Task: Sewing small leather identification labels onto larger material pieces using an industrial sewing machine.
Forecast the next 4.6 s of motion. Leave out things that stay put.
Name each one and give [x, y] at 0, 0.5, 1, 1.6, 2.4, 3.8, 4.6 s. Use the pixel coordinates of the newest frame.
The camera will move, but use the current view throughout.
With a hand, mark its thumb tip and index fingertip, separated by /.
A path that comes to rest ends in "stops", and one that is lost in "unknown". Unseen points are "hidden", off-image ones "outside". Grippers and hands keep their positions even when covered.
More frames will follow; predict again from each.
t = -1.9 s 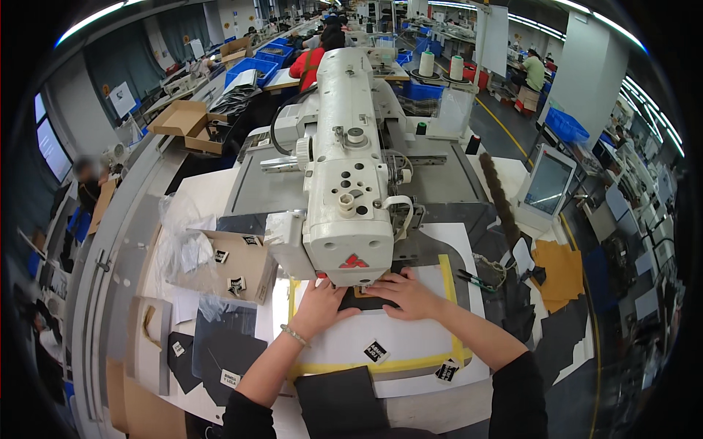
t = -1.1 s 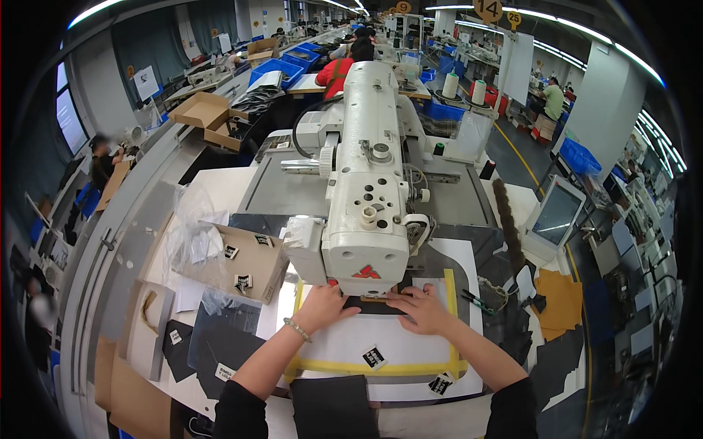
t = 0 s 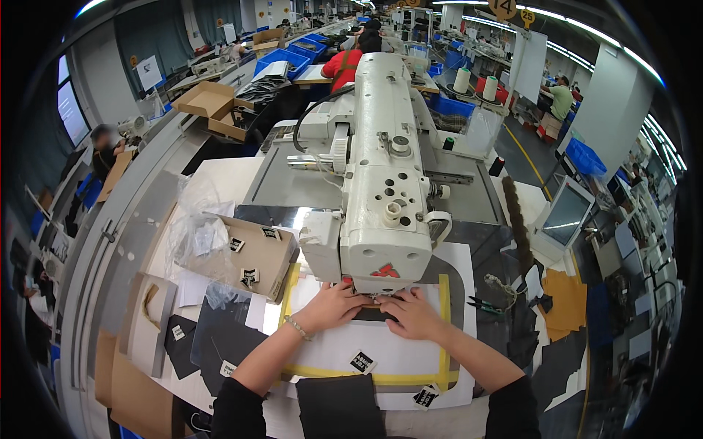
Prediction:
black panel with sewn white label: [372, 313] [377, 311] [376, 302] [366, 301] [389, 307] [336, 370] [335, 372]
green-handled thread snips: [484, 305] [484, 305] [484, 305] [484, 305] [484, 305] [488, 302] [374, 339]
left hand: [358, 310]/[370, 301] [358, 311]/[371, 303] [351, 301]/[366, 294] [343, 302]/[354, 290] [362, 315]/[359, 315] [340, 418]/[356, 413] [340, 420]/[357, 412]
right hand: [389, 322]/[386, 311] [399, 319]/[398, 311] [399, 306]/[400, 302] [397, 318]/[388, 306] [406, 330]/[407, 312] [489, 312]/[493, 306] [393, 336]/[375, 324]

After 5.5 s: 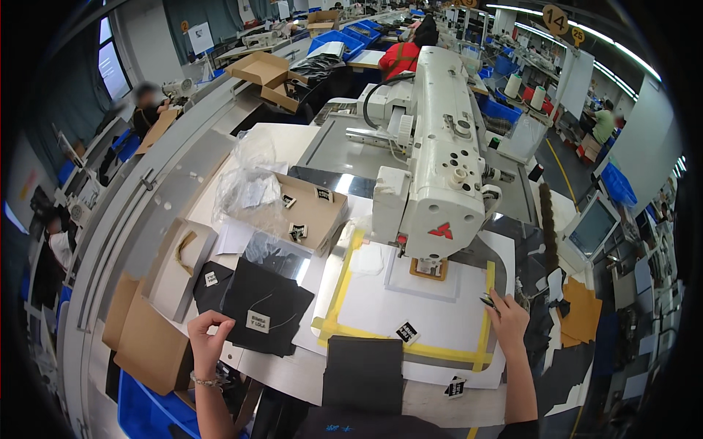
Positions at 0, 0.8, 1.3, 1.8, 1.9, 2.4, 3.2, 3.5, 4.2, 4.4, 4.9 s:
green-handled thread snips: [489, 302] [511, 308] hidden hidden hidden hidden [511, 314] stops
left hand: [232, 321]/[230, 321] [285, 286]/[286, 269] [286, 354]/[270, 326] [257, 341]/[262, 330] [260, 338]/[263, 327] [249, 307]/[250, 303] [262, 325]/[259, 324] [266, 333]/[265, 329] [345, 308]/[342, 280] [374, 270]/[376, 246] [371, 268]/[371, 251]
right hand: [489, 309]/[493, 291] [510, 318]/[518, 301] [485, 316]/[491, 296] [307, 337]/[295, 317] [289, 328]/[280, 310] [282, 304]/[285, 304] [389, 324]/[384, 310] [449, 347]/[451, 335] [420, 363]/[421, 351] [417, 369]/[418, 353] [412, 371]/[411, 355]

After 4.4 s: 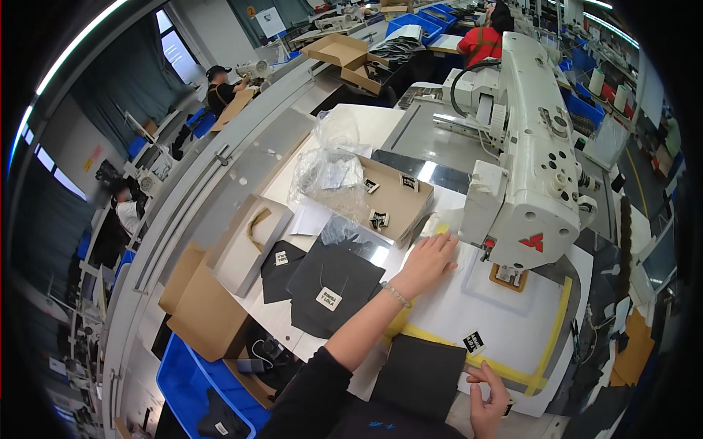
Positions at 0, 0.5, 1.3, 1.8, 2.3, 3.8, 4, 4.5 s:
small stack of white translucent sheets: [449, 257] [447, 252] [443, 252] [460, 338] [454, 350] [447, 273] stops
thin clear film sheet: hidden hidden hidden hidden hidden [490, 360] [481, 353] [471, 345]
left hand: [453, 270]/[458, 244] [449, 267]/[452, 248] [444, 260]/[444, 242] [457, 343]/[463, 318] [451, 353]/[459, 334] [431, 281]/[431, 277] [430, 273]/[430, 269] [415, 346]/[414, 343]
right hand: [472, 382]/[478, 366] [467, 384]/[471, 367] [458, 386]/[458, 373] [468, 355]/[468, 346] [472, 354]/[467, 353] [490, 344]/[482, 341] [470, 362]/[480, 344] [457, 353]/[462, 338]

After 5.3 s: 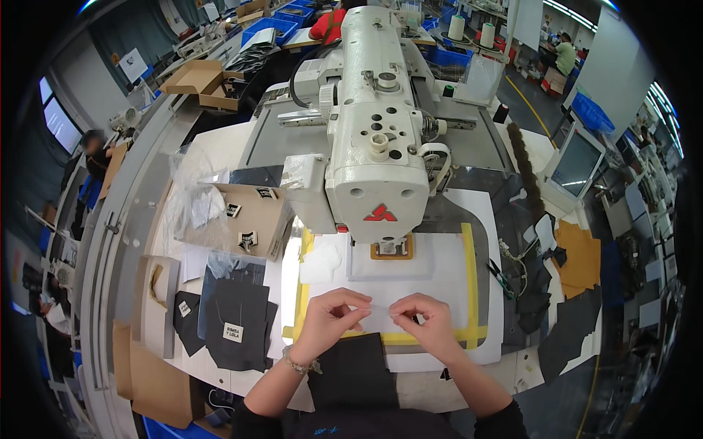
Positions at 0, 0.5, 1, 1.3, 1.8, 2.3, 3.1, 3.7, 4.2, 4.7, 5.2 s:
thin clear film sheet: [379, 315] [400, 273] [392, 266] [394, 253] [393, 252] hidden hidden hidden hidden hidden hidden
plain black panel: [354, 374] [354, 374] [354, 374] [354, 374] [354, 374] [354, 374] [354, 374] [356, 374] [356, 375] [354, 376] [452, 303]
left hand: [366, 313]/[368, 307] [387, 298]/[396, 271] [387, 302]/[383, 270] [404, 294]/[399, 257] [412, 283]/[402, 249] [379, 315]/[387, 294] [362, 355]/[362, 348] [362, 357]/[362, 352] [361, 357]/[361, 352] [361, 365]/[364, 356] [443, 342]/[454, 307]
right hand: [393, 317]/[392, 312] [410, 288]/[408, 277] [408, 290]/[403, 268] [410, 285]/[405, 268] [412, 285]/[406, 268] [425, 317]/[419, 300] [386, 374]/[379, 361] [386, 368]/[384, 353] [379, 366]/[381, 353] [383, 372]/[390, 358] [458, 312]/[470, 279]

